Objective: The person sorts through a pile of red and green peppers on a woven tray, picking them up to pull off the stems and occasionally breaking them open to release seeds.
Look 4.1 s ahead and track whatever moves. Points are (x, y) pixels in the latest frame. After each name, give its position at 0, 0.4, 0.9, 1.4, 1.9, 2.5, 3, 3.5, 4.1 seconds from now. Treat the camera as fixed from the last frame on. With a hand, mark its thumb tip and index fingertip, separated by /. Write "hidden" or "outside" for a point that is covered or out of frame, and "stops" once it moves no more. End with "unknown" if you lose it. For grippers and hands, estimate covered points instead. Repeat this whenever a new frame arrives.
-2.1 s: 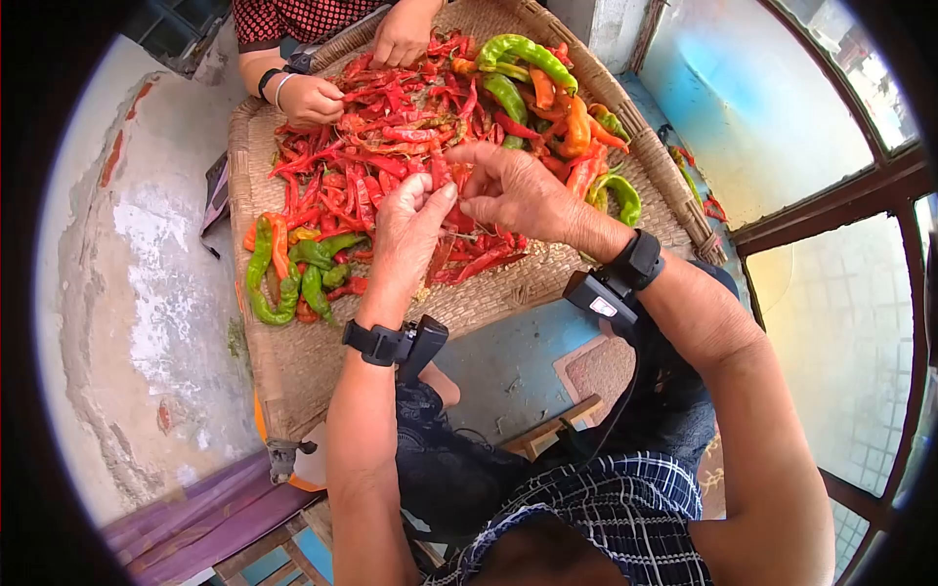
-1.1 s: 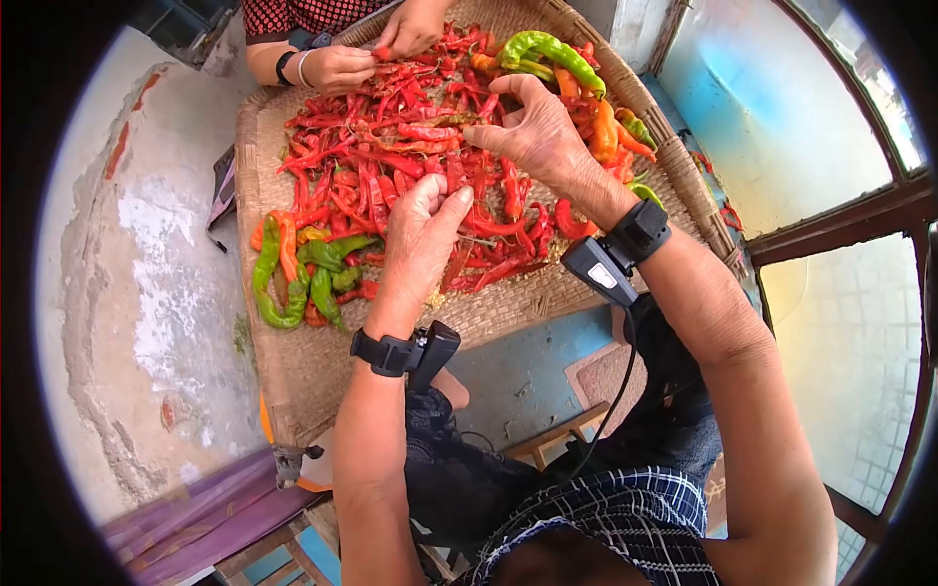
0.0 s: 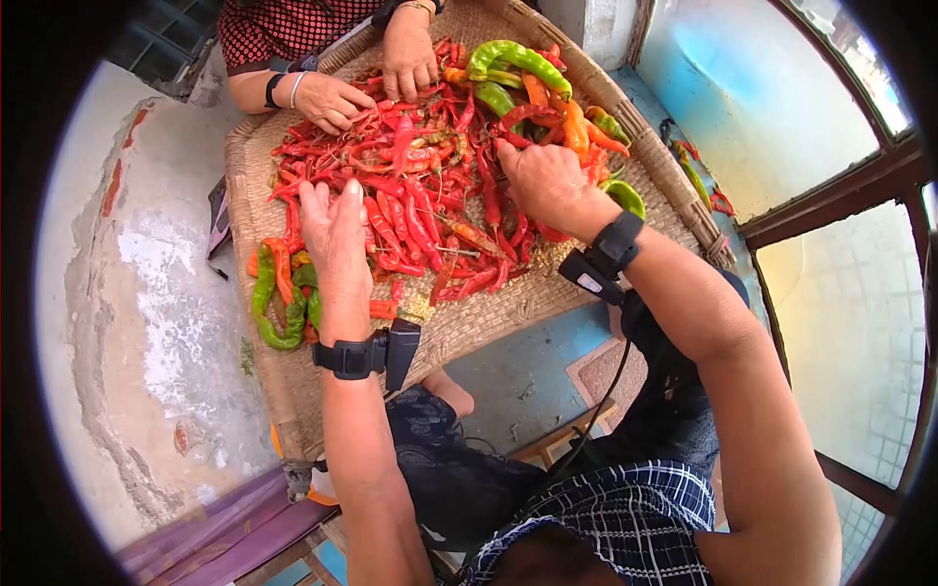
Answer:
plump red pepper: hidden (444, 191) (366, 169) (366, 173) hidden hidden hidden hidden hidden
slender orange pepper: hidden hidden hidden hidden hidden hidden (520, 242) (387, 165) hidden
left hand: (339, 177)/(309, 168) (431, 200)/(444, 194) (383, 184)/(389, 193) (413, 199)/(411, 182) (456, 218)/(460, 228) (370, 187)/(339, 163) (477, 221)/(475, 212) (368, 181)/(335, 162) (464, 237)/(460, 228)
right hand: (515, 180)/(516, 158) (471, 213)/(468, 183) (534, 139)/(523, 116) (525, 162)/(524, 156) (455, 243)/(453, 235) (496, 211)/(503, 190) (479, 202)/(481, 176) (521, 208)/(524, 191) (522, 210)/(516, 206)

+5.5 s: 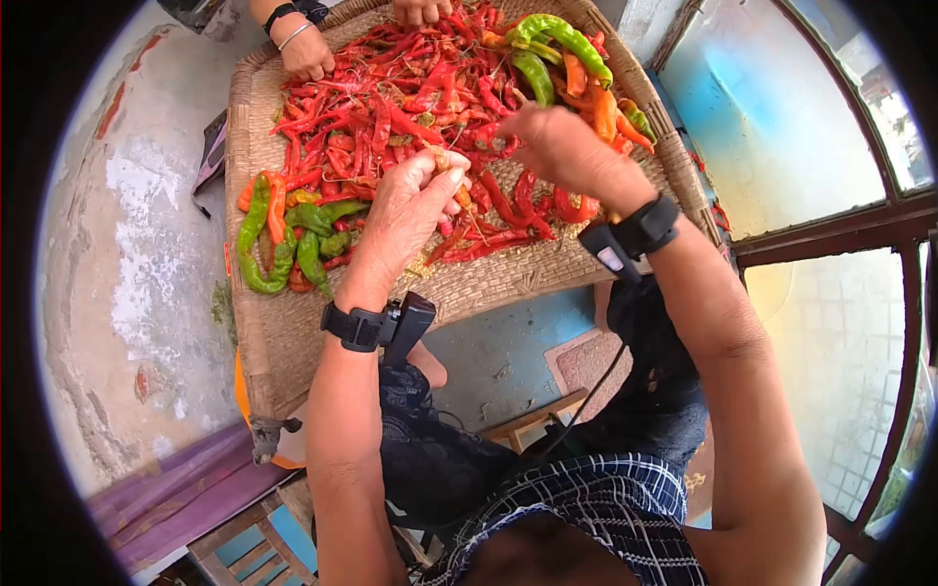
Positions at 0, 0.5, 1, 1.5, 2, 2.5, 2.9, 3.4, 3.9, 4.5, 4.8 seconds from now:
withered brownish pepper: hidden hidden hidden hidden (502, 200) (501, 122) hidden hidden hidden hidden hidden
left hand: (457, 169)/(468, 168) (455, 168)/(462, 172) (458, 171)/(464, 174) (461, 176)/(465, 180) (469, 178)/(473, 183) (462, 177)/(467, 180) (456, 168)/(462, 174) (483, 209)/(477, 204) (512, 251)/(524, 220) (449, 184)/(448, 186) (403, 147)/(409, 137)
right hand: (519, 151)/(502, 129) (527, 197)/(539, 187) (526, 134)/(524, 98) (507, 144)/(503, 132) (518, 159)/(478, 120) (507, 102)/(494, 61) (458, 215)/(464, 201) (532, 119)/(536, 94) (505, 86)/(504, 43) (521, 145)/(503, 134) (492, 119)/(483, 76)

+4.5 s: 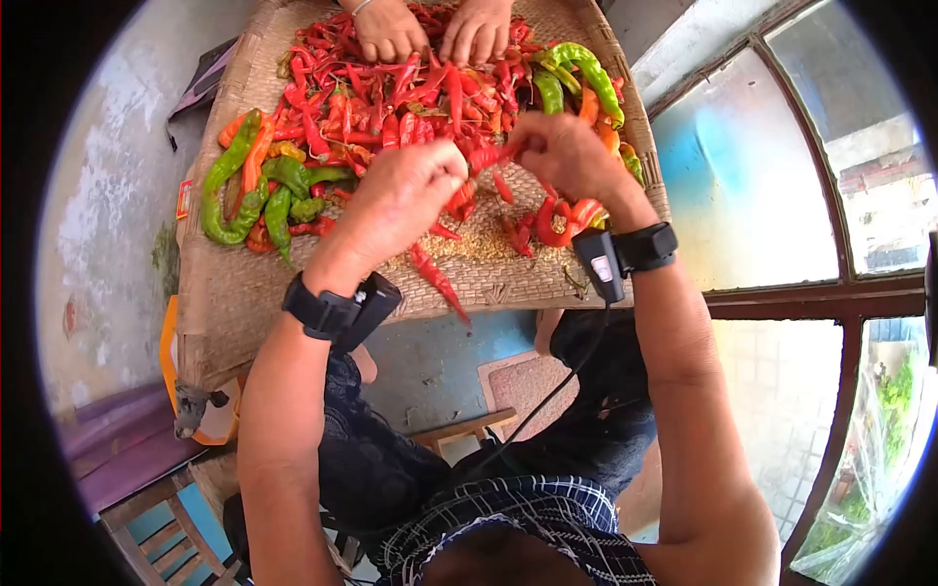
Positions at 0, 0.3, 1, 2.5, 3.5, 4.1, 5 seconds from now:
long pointed red pepper: (435, 278) (435, 278) (435, 278) (435, 278) (435, 278) (415, 279) hidden
left hand: (456, 175)/(454, 177) (424, 124)/(431, 117) (445, 158)/(452, 153) (476, 212)/(480, 204) (455, 162)/(455, 160) (428, 233)/(421, 222) (433, 169)/(418, 157)
right hand: (528, 158)/(513, 143) (510, 126)/(515, 83) (516, 134)/(511, 109) (503, 175)/(500, 164) (456, 222)/(463, 219) (470, 217)/(475, 200) (478, 188)/(482, 174)

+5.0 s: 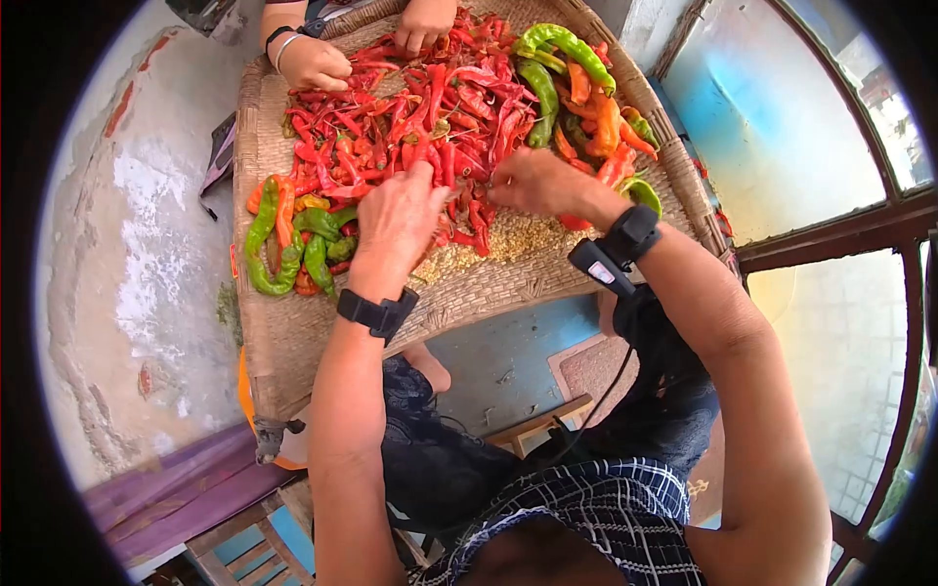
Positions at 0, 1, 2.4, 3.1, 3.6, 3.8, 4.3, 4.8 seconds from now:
yellow-green pepper: hidden hidden hidden (499, 132) (496, 121) (491, 84) (505, 83) (505, 83)
left hand: (441, 186)/(424, 179) (422, 189)/(414, 168) (433, 193)/(420, 163) (452, 205)/(475, 175) (423, 184)/(425, 166) (420, 169)/(423, 176) (440, 179)/(448, 182) (443, 183)/(442, 180)
right hand: (491, 191)/(494, 176) (475, 174)/(495, 27) (472, 147)/(495, 33) (503, 131)/(506, 111) (492, 144)/(497, 139) (497, 102)/(504, 90) (464, 174)/(468, 182) (489, 130)/(495, 123)

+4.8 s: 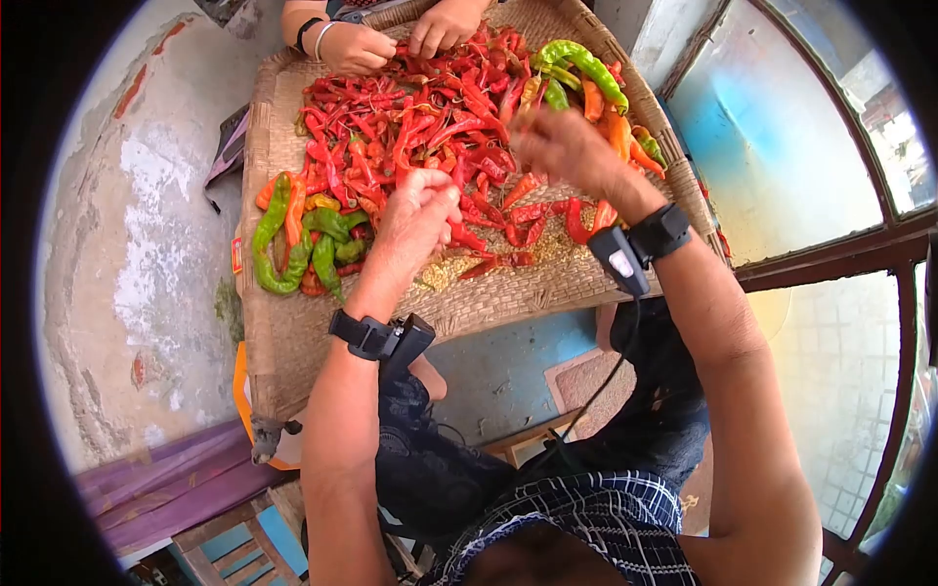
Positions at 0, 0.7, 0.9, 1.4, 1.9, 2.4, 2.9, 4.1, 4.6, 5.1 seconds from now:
thick curved red pepper: (576, 224) (576, 224) (576, 224) (576, 224) (576, 224) (550, 179) (523, 135) (525, 136) hidden hidden
left hand: (459, 193)/(457, 189) (468, 208)/(470, 186) (483, 224)/(502, 199) (479, 223)/(494, 205) (478, 221)/(493, 206) (467, 208)/(474, 201) (400, 152)/(406, 153) (459, 178)/(468, 174) (470, 209)/(477, 186) (479, 199)/(486, 167)
right hand: (507, 143)/(511, 137) (518, 135)/(526, 124) (520, 208)/(508, 148) (486, 169)/(508, 104) (567, 190)/(584, 164) (542, 201)/(536, 195) (517, 149)/(517, 135) (462, 208)/(464, 206) (516, 142)/(516, 113) (480, 162)/(480, 151)

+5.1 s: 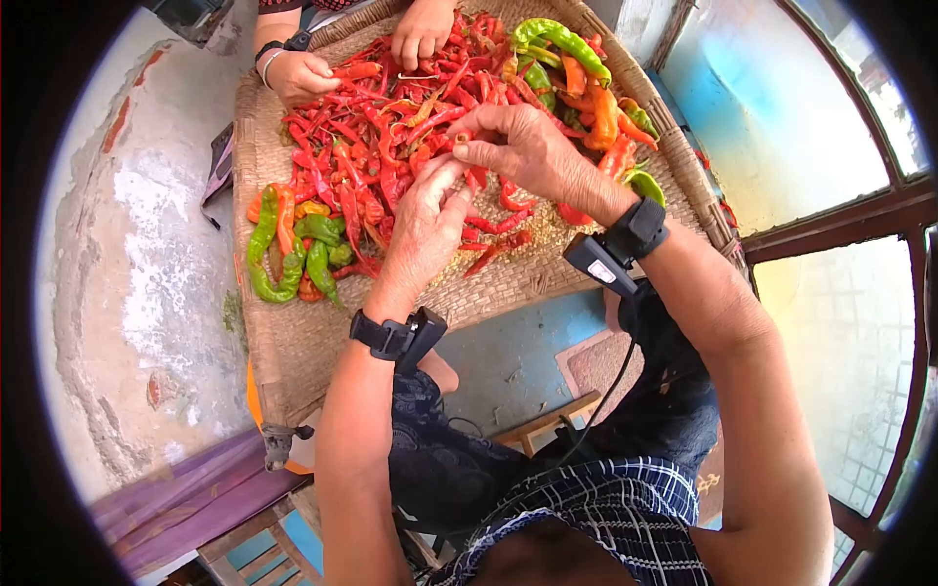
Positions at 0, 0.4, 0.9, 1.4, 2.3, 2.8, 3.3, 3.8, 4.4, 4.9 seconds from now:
broad orange-red pepper: hidden hidden (421, 173) (427, 184) (471, 213) hidden hidden hidden hidden hidden
wrinkled red pepper: (500, 223) (500, 223) (500, 223) (500, 223) (500, 223) (500, 223) (500, 223) (475, 196) hidden hidden
left hand: (462, 189)/(467, 156) (465, 197)/(476, 173) (441, 205)/(441, 189) (436, 187)/(424, 172) (449, 190)/(439, 167) (444, 196)/(446, 192) (468, 222)/(467, 208) (435, 212)/(436, 192) (432, 206)/(431, 199) (426, 195)/(422, 206)
right hand: (457, 152)/(457, 141) (474, 136)/(486, 139) (506, 163)/(495, 145) (475, 163)/(499, 180) (455, 191)/(464, 199) (490, 95)/(502, 76) (486, 127)/(488, 115) (491, 215)/(493, 198) (479, 194)/(478, 182) (484, 173)/(499, 173)

